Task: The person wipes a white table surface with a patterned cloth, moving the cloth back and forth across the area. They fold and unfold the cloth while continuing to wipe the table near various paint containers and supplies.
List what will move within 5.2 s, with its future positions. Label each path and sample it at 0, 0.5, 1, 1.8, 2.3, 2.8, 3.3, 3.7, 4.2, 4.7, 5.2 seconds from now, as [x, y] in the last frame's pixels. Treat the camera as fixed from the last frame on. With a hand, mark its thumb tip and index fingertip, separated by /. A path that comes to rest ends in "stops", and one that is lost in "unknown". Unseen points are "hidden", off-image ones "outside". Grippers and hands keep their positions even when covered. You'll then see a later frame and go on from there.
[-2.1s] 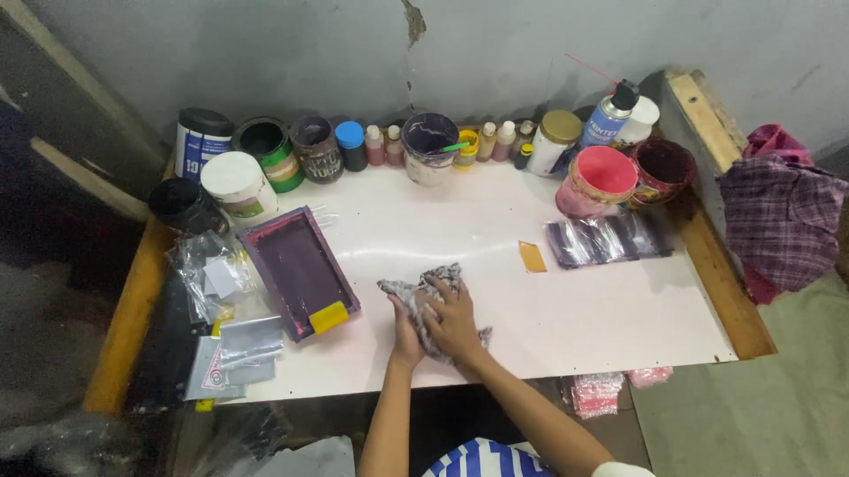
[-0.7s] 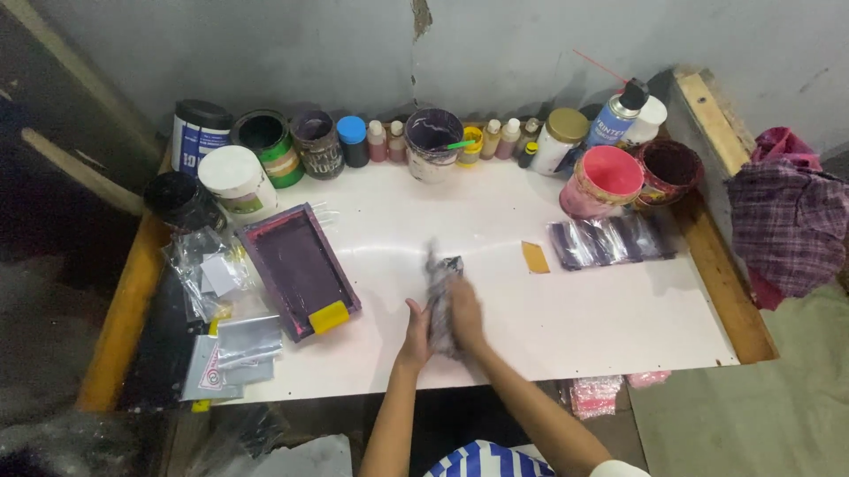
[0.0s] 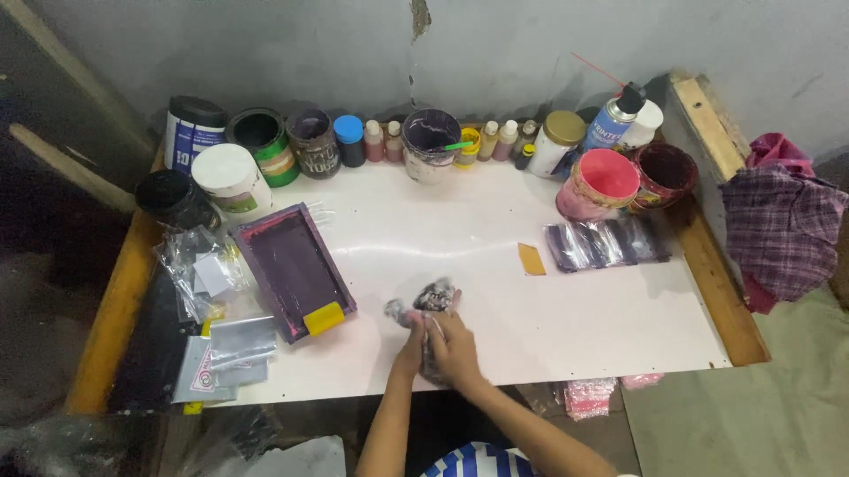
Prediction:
black-and-white patterned cloth: [431, 322] [450, 306] [437, 328] [464, 339] [456, 280] [462, 290] [468, 316] [465, 322] [469, 297] [461, 298] [448, 328]
left hand: [412, 284]/[433, 287] [401, 310]/[451, 286] [440, 301]/[436, 304] [420, 309]/[426, 296] [410, 257]/[419, 252] [437, 309]/[440, 297] [436, 327]/[427, 324] [425, 299]/[426, 297] [430, 304]/[379, 283] [401, 303]/[404, 291] [401, 300]/[395, 279]
right hand: [424, 322]/[420, 320] [447, 273]/[449, 276] [437, 326]/[428, 313] [483, 317]/[485, 292] [506, 245]/[506, 240] [472, 363]/[483, 353] [496, 353]/[509, 327] [467, 307]/[478, 297] [537, 332]/[552, 316] [510, 281]/[518, 279] [498, 312]/[510, 296]

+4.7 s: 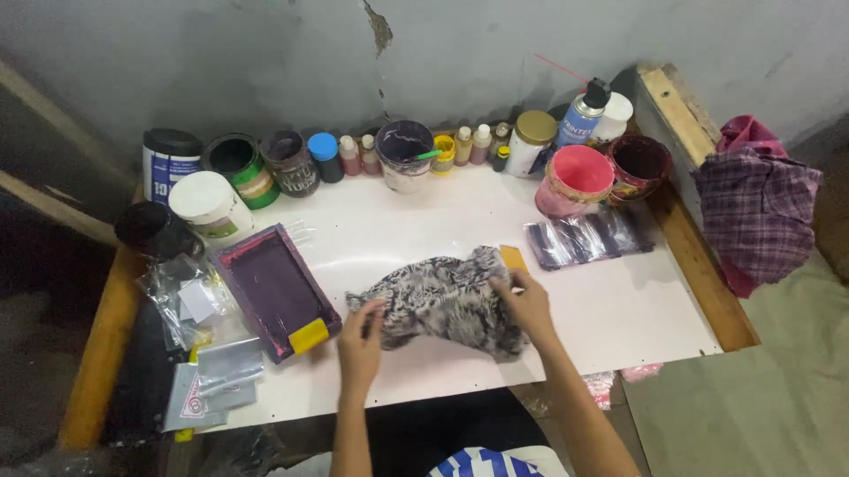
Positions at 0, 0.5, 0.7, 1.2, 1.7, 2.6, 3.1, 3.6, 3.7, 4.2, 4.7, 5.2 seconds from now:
black-and-white patterned cloth: [442, 303] [429, 335] [428, 341] [436, 322] [431, 275] [451, 273] [402, 287] [392, 271] [401, 264] [446, 275] [452, 290] [450, 296]
left hand: [382, 314]/[385, 301] [376, 311]/[372, 290] [372, 319]/[372, 304] [365, 334]/[345, 306] [344, 267]/[325, 246] [390, 330]/[390, 309] [375, 325]/[365, 302] [393, 324]/[383, 305] [390, 326]/[382, 308] [406, 322]/[401, 308] stops
right hand: [490, 282]/[500, 279] [478, 314]/[491, 297] [483, 311]/[488, 322] [520, 294]/[521, 293] [543, 223]/[548, 208] [559, 278]/[558, 269] [425, 329]/[412, 321] [377, 280]/[380, 252] [390, 270]/[392, 243] [438, 280]/[437, 254] [431, 270]/[437, 251] [425, 297]/[436, 267]

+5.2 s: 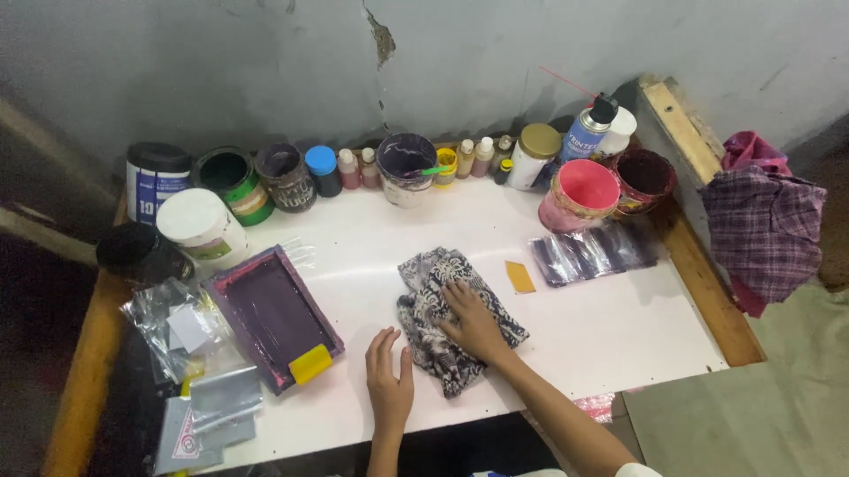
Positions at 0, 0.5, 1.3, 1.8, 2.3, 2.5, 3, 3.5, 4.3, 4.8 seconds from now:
black-and-white patterned cloth: [455, 318] [441, 256] [380, 241] [481, 226] [429, 237] [434, 233] [478, 226] [450, 321] [450, 394] [513, 377]
left hand: [405, 351]/[399, 333] [401, 350]/[396, 332] [398, 347]/[397, 332] [402, 349]/[399, 332] [404, 347]/[401, 331] [403, 347]/[399, 330] [400, 345]/[397, 329] [417, 334]/[398, 317] [412, 345]/[410, 332] [416, 347]/[411, 336]
right hand: [429, 321]/[439, 287] [407, 253]/[428, 221] [356, 234]/[352, 214] [468, 218]/[468, 196] [411, 224]/[423, 204] [414, 216]/[425, 198] [460, 212]/[476, 197] [419, 316]/[426, 284] [428, 393]/[418, 356] [492, 403]/[482, 346]

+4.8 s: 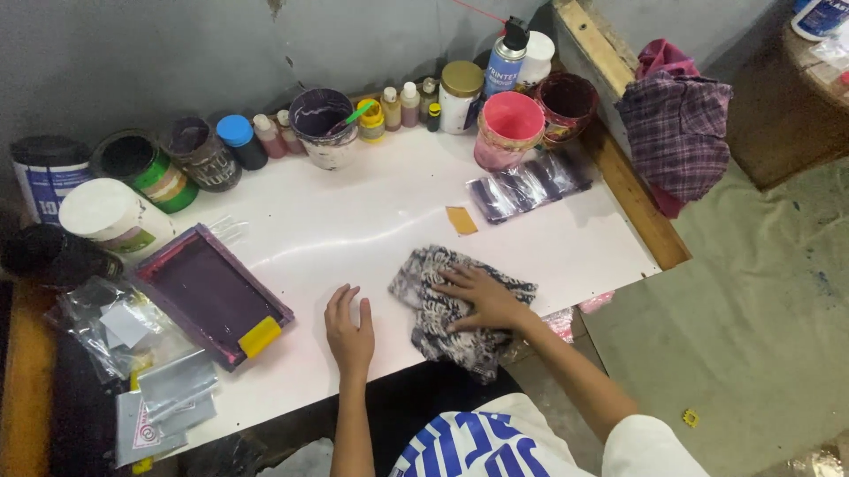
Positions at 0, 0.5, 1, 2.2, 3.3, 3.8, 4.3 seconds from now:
black-and-white patterned cloth: [460, 310] [406, 337] [442, 311] [406, 211] [360, 278] [350, 264] [341, 281]
left hand: [364, 300]/[359, 290] [361, 297]/[356, 289] [367, 299]/[364, 293] [360, 300]/[352, 288] [339, 301]/[346, 289] stops
right hand: [443, 336]/[429, 287] [371, 350]/[362, 327] [404, 311]/[416, 275] [376, 202]/[386, 176] [348, 278]/[328, 280] [302, 279]/[291, 259] [291, 297]/[276, 285]

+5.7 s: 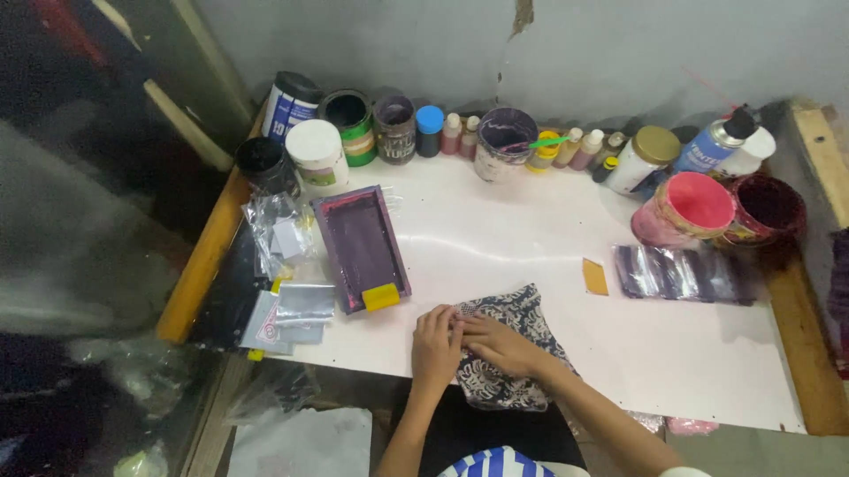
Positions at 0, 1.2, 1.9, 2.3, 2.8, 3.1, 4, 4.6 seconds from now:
black-and-white patterned cloth: [511, 348] [519, 334] [494, 285] [458, 232] [452, 223] [467, 202] [496, 286] [576, 370]
left hand: [461, 323]/[455, 310] [484, 310]/[476, 308] [452, 309]/[456, 302] [450, 306]/[455, 300] [455, 304]/[460, 298] [456, 304]/[460, 299] [457, 304]/[458, 296] [469, 323]/[472, 315]
right hand: [467, 344]/[451, 337] [519, 302]/[516, 288] [472, 265]/[470, 244] [421, 211]/[447, 186] [442, 223]/[413, 209] [459, 199]/[435, 179] [463, 260]/[485, 239] [537, 354]/[569, 319]

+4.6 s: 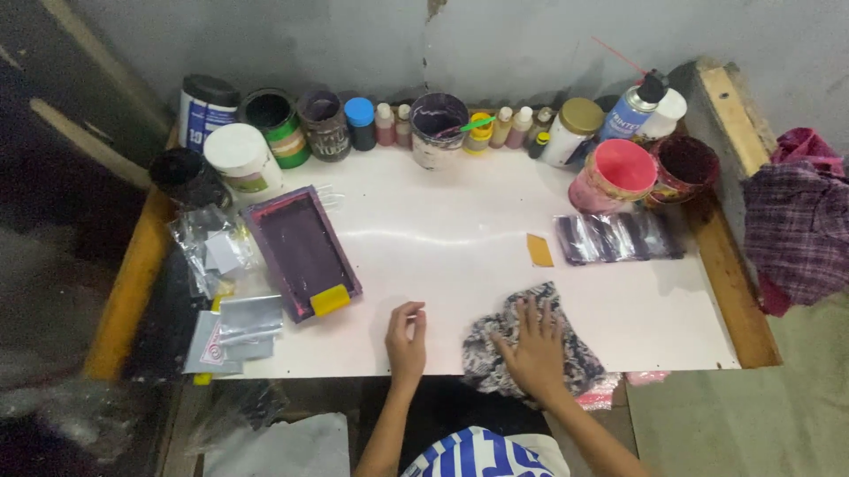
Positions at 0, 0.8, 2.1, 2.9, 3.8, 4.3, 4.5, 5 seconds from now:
black-and-white patterned cloth: [528, 346] [471, 348] [455, 322] [440, 326] [462, 297] [468, 313] [475, 310] [483, 324]
left hand: [420, 315]/[423, 307] [416, 329]/[418, 317] [434, 280]/[440, 269] [426, 276]/[439, 277] [452, 307]/[469, 296] [473, 299]/[447, 264] [471, 305]/[447, 266] [470, 307]/[476, 278]
right hand: [490, 336]/[517, 298] [442, 388]/[416, 348] [460, 290]/[454, 291] [476, 290]/[429, 287] [466, 251]/[463, 269] [437, 282]/[435, 273] [440, 281]/[437, 270] [470, 282]/[468, 277]

